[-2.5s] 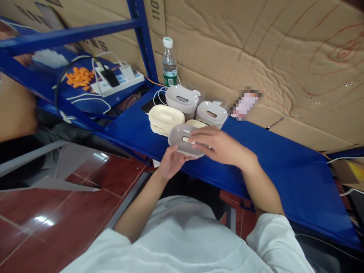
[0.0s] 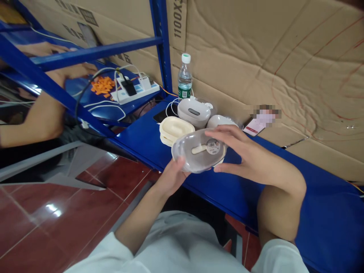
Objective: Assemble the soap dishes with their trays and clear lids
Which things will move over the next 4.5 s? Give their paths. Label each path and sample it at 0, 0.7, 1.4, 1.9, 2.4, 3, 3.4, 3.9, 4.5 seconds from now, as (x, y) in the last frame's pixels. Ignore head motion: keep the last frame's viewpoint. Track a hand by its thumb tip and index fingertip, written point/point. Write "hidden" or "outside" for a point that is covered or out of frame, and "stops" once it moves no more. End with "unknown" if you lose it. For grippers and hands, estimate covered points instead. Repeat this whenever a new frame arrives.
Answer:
cream soap dish base: (199, 152) (207, 158) (211, 161) (294, 157) (286, 157) (289, 158) stops
gray slotted tray: (199, 150) (209, 156) (212, 157) (293, 154) (285, 155) (290, 157) stops
clear plastic lid: (200, 149) (219, 154) (213, 154) (293, 152) (285, 153) (289, 155) stops
cream soap dish base: (214, 143) (214, 143) (214, 143) (214, 143) (214, 143) (207, 152) (208, 153) (206, 157) (205, 148)
gray slotted tray: (222, 122) (222, 122) (222, 122) (222, 122) (222, 122) (223, 129) (223, 129) (218, 140) (214, 132)
left hand: (183, 151)/(198, 139) (201, 159)/(206, 142) (186, 141)/(213, 141) (204, 168)/(210, 166) (203, 166)/(208, 153) (200, 163)/(201, 161) (203, 164)/(203, 158) (212, 163)/(208, 157) (185, 134)/(170, 116)
right hand: (215, 168)/(202, 135) (231, 173)/(212, 137) (222, 175)/(204, 136) (288, 152)/(293, 148) (282, 153)/(286, 145) (227, 138)/(224, 125) (230, 136)/(221, 132) (227, 162)/(216, 147) (225, 148)/(204, 141)

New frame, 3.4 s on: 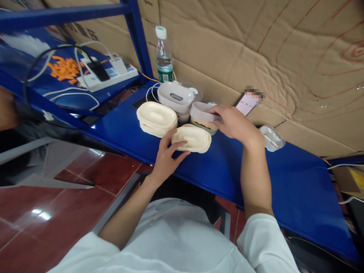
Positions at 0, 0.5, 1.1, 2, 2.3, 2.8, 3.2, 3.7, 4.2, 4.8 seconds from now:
cream soap dish base: (192, 138) (184, 140) (181, 131) (185, 141) (182, 140) (183, 139) (177, 135) stops
gray slotted tray: (205, 113) (192, 117) (192, 110) (192, 120) (188, 116) (182, 118) (175, 132) (178, 136) stops
left hand: (188, 151)/(187, 144) (193, 146)/(188, 140) (160, 117)/(141, 97) (165, 119)/(176, 113) (159, 116)/(174, 108) (157, 122)/(170, 111) (152, 129)/(166, 122) (157, 130)/(172, 125) stops
right hand: (213, 120)/(205, 116) (206, 143)/(193, 128) (204, 130)/(181, 122) (205, 131)/(182, 131) (191, 138)/(175, 129) (188, 137)/(174, 137) (212, 107)/(202, 104) (222, 116)/(216, 103) (223, 114)/(221, 105) (225, 105)/(224, 101)

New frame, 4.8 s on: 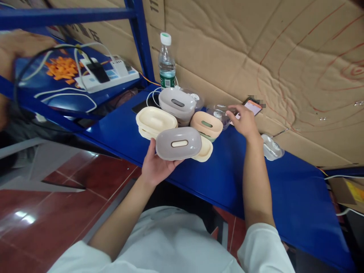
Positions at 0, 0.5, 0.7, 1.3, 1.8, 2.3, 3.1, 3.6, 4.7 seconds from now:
cream soap dish base: (179, 144) (182, 145) (182, 146) (185, 145) (187, 147) (191, 151) (171, 150) (214, 186) (300, 176)
gray slotted tray: (179, 143) (181, 145) (181, 145) (185, 144) (187, 146) (191, 150) (171, 148) (214, 185) (300, 174)
clear plastic lid: (218, 115) (218, 116) (217, 114) (206, 122) (207, 121) (192, 139) (176, 147) (216, 184) (301, 173)
left hand: (154, 138)/(172, 132) (158, 138)/(175, 133) (158, 138)/(175, 133) (165, 138)/(179, 133) (168, 140)/(181, 134) (170, 142)/(186, 138) (168, 140)/(181, 139) (196, 176)/(200, 182) (194, 170)/(201, 172)
right hand: (227, 113)/(225, 109) (221, 125)/(218, 112) (222, 118)/(219, 109) (205, 121)/(199, 113) (203, 123)/(208, 111) (194, 155)/(184, 125) (180, 169)/(170, 137) (216, 198)/(220, 175) (285, 180)/(298, 174)

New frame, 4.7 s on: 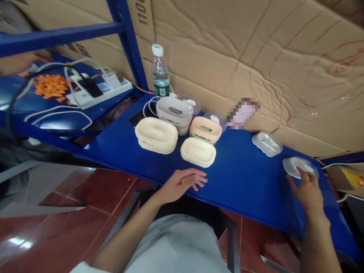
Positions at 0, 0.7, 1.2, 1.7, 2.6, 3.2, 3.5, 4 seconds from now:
cream soap dish base: (300, 169) (288, 155) (284, 151) stops
gray slotted tray: (300, 168) (288, 153) (283, 150) stops
clear plastic lid: (300, 166) (288, 153) (284, 148) stops
cream soap dish base: (198, 151) (198, 151) (198, 151) (192, 161) (193, 164) (191, 162) (191, 159) (197, 164)
peach slotted tray: (206, 129) (206, 129) (206, 129) (206, 129) (206, 126) (189, 158) (190, 157) (197, 162)
left hand: (200, 177)/(206, 177) (196, 178)/(203, 176) (188, 165)/(190, 161) (186, 178)/(189, 175) (191, 169)/(192, 159) (170, 155)/(189, 152) (172, 153)/(187, 149) (179, 155)/(191, 153)
right hand: (286, 175)/(297, 167) (276, 155)/(292, 148) (275, 154)/(289, 146) (210, 179)/(203, 168) (210, 139)/(206, 133) (202, 171)/(195, 170) (211, 148)/(203, 141) (219, 132)/(217, 120)

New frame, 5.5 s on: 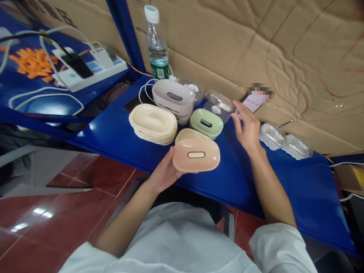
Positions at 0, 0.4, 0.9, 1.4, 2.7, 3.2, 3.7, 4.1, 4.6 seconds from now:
cream soap dish base: (196, 155) (196, 159) (196, 159) (200, 160) (260, 149) (259, 149) (262, 150) stops
peach slotted tray: (196, 155) (196, 154) (197, 154) (201, 157) (260, 148) (259, 148) (262, 148) stops
clear plastic lid: (220, 103) (200, 149) (198, 151) (202, 153) (261, 146) (260, 146) (263, 147) stops
left hand: (175, 146)/(192, 144) (175, 145)/(194, 144) (175, 144)/(195, 144) (177, 145)/(197, 149) (185, 153)/(199, 159) (186, 155)/(200, 160) (186, 157)/(199, 160) (186, 158)/(198, 160) (184, 161)/(186, 150)
right hand: (232, 118)/(230, 103) (217, 168)/(215, 157) (213, 169)/(207, 160) (215, 174)/(219, 159) (273, 150)/(275, 141) (272, 149)/(279, 142) (308, 148)/(299, 138) (295, 148)/(294, 142) (282, 148)/(284, 137)

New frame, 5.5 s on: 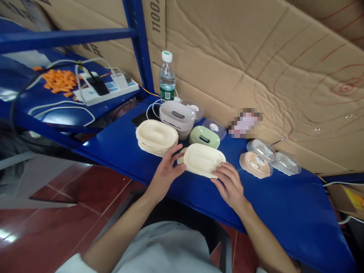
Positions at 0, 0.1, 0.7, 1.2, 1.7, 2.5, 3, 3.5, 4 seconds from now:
cream soap dish base: (204, 161) (203, 162) (196, 169) (195, 169) (194, 168) (192, 164) (194, 165) (193, 164) (193, 162)
green slotted tray: (205, 137) (205, 137) (205, 137) (217, 141) (195, 164) (192, 163) (194, 164) (194, 163) (193, 161)
left hand: (186, 163)/(182, 145) (184, 162)/(180, 147) (185, 163)/(191, 157) (187, 164)/(193, 161) (179, 158)/(192, 157) (180, 159)/(187, 152) (181, 159)/(188, 153) (180, 157)/(188, 153) (177, 155)/(187, 152)
right hand: (214, 179)/(212, 173) (211, 181)/(210, 175) (212, 160)/(214, 145) (226, 159)/(223, 152) (207, 179)/(205, 173) (214, 131)/(217, 122) (207, 133)/(213, 118) (207, 133)/(211, 117) (207, 146)/(206, 123)

